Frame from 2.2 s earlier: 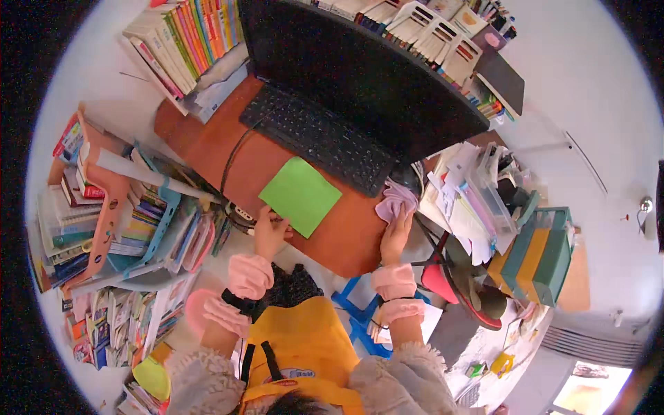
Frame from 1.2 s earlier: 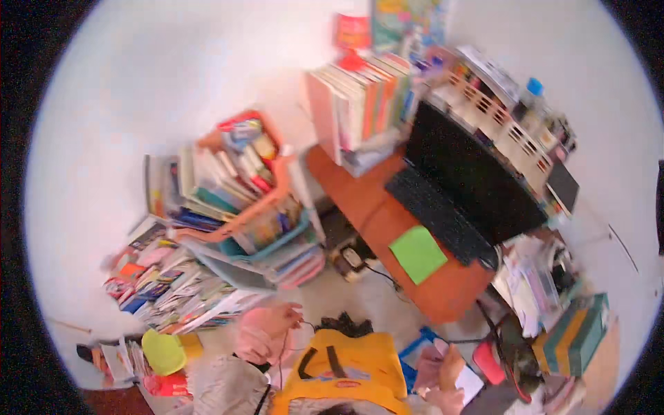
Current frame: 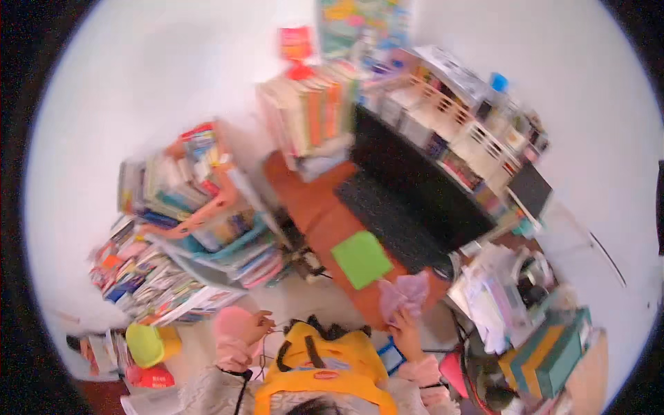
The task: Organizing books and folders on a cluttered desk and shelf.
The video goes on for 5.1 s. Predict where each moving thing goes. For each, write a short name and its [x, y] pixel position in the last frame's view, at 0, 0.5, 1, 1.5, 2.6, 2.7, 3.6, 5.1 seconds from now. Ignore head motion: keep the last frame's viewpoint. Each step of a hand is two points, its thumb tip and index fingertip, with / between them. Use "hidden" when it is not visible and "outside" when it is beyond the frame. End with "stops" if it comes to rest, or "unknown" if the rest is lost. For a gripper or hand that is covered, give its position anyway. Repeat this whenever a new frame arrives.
clear plastic box of gadgets: [527, 285] [527, 285] [523, 288] [524, 280] [352, 270] [331, 255] [293, 214] [285, 199]
left hand: [271, 324]/[273, 319] [391, 313]/[395, 298] [500, 263]/[489, 256] [501, 257]/[500, 256] [301, 267]/[307, 253] [284, 245]/[288, 237] [270, 223]/[277, 223] [265, 218]/[274, 219]
right hand: [392, 328]/[395, 313] [518, 337]/[523, 335] [522, 323]/[517, 322] [524, 324]/[522, 320] [397, 327]/[394, 312] [375, 307]/[373, 293] [316, 264]/[320, 255] [311, 247]/[311, 248]

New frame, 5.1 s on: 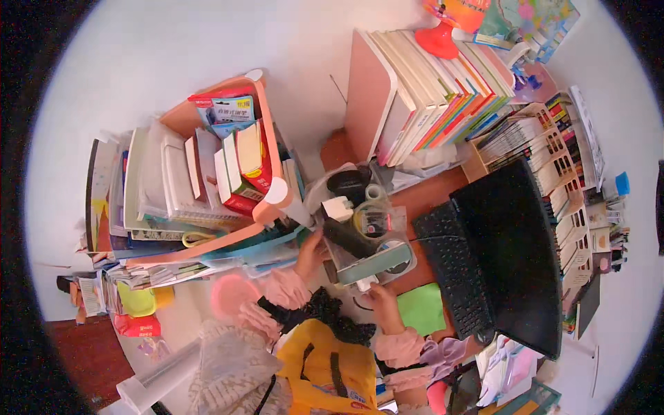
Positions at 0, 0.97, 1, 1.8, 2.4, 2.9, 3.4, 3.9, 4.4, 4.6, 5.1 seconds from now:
clear plastic box of gadgets: [359, 225] [400, 315] [401, 319] [426, 366] [453, 370] [448, 358] [444, 358] stops
pink zip folder with blue trim: [521, 365] [521, 365] [521, 365] [521, 365] [521, 365] [523, 362] [535, 360] [536, 407] [423, 397] [350, 358] [281, 316]
left hand: [317, 229]/[328, 229] [349, 327]/[356, 318] [352, 335]/[359, 327] [376, 358]/[388, 354] [409, 368]/[414, 358] [401, 357]/[408, 351] [397, 374]/[395, 370] [387, 408]/[391, 400] [375, 406]/[389, 376] [314, 386]/[315, 356] [252, 351]/[252, 300]
right hand: [372, 286]/[369, 284] [402, 369]/[410, 350] [404, 375]/[413, 356] [403, 390]/[409, 372] [441, 383]/[444, 370] [499, 371]/[514, 361] [521, 370]/[528, 364] outside/[539, 413] [450, 403]/[452, 373] [406, 382]/[413, 343] [328, 373]/[352, 329]

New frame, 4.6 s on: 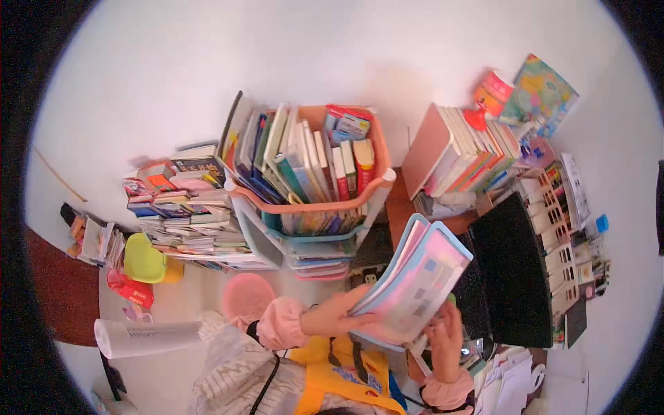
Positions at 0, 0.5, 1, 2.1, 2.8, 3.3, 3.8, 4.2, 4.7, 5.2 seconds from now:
pink zip folder with blue trim: [415, 283] [383, 238] [393, 154] [356, 191] [366, 256] [344, 247] [384, 242] [421, 203] [389, 147] [338, 111]
left hand: [373, 321]/[380, 294] [342, 272]/[346, 240] [346, 241]/[353, 233] [323, 220]/[331, 205] [316, 294]/[323, 276] [322, 258]/[328, 248] [316, 249]/[329, 223] [331, 199]/[316, 168] [347, 204]/[333, 171] [343, 206]/[336, 177]
right hand: [444, 321]/[446, 301] [391, 302]/[409, 277] [421, 195]/[429, 164] [388, 244]/[394, 216] [393, 288]/[403, 262] [377, 298]/[399, 265] [401, 312]/[406, 281] [443, 249]/[456, 232] [411, 182]/[426, 160] [356, 110]/[367, 89]

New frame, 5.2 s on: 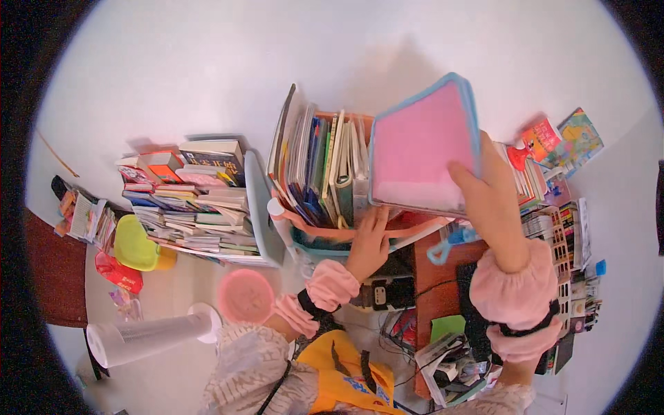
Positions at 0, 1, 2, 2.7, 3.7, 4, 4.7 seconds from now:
pink zip folder with blue trim: [425, 150] [385, 161] [376, 166] [365, 171] [385, 172] [385, 172] [369, 143]
large black-edged folders and papers: [286, 133] [286, 133] [286, 133] [286, 133] [311, 132] [279, 130] [283, 128]
left hand: [384, 235]/[384, 206] [362, 251]/[367, 234] [365, 243]/[362, 217] [299, 248]/[276, 224] [309, 179]/[293, 160] [285, 175]/[259, 149] [373, 192]/[390, 155]
right hand: [457, 164]/[466, 138] [395, 138]/[395, 131] [384, 152]/[390, 149] [359, 141]/[373, 150] [440, 183]/[430, 186] [436, 181]/[432, 181] [435, 186]/[434, 190]

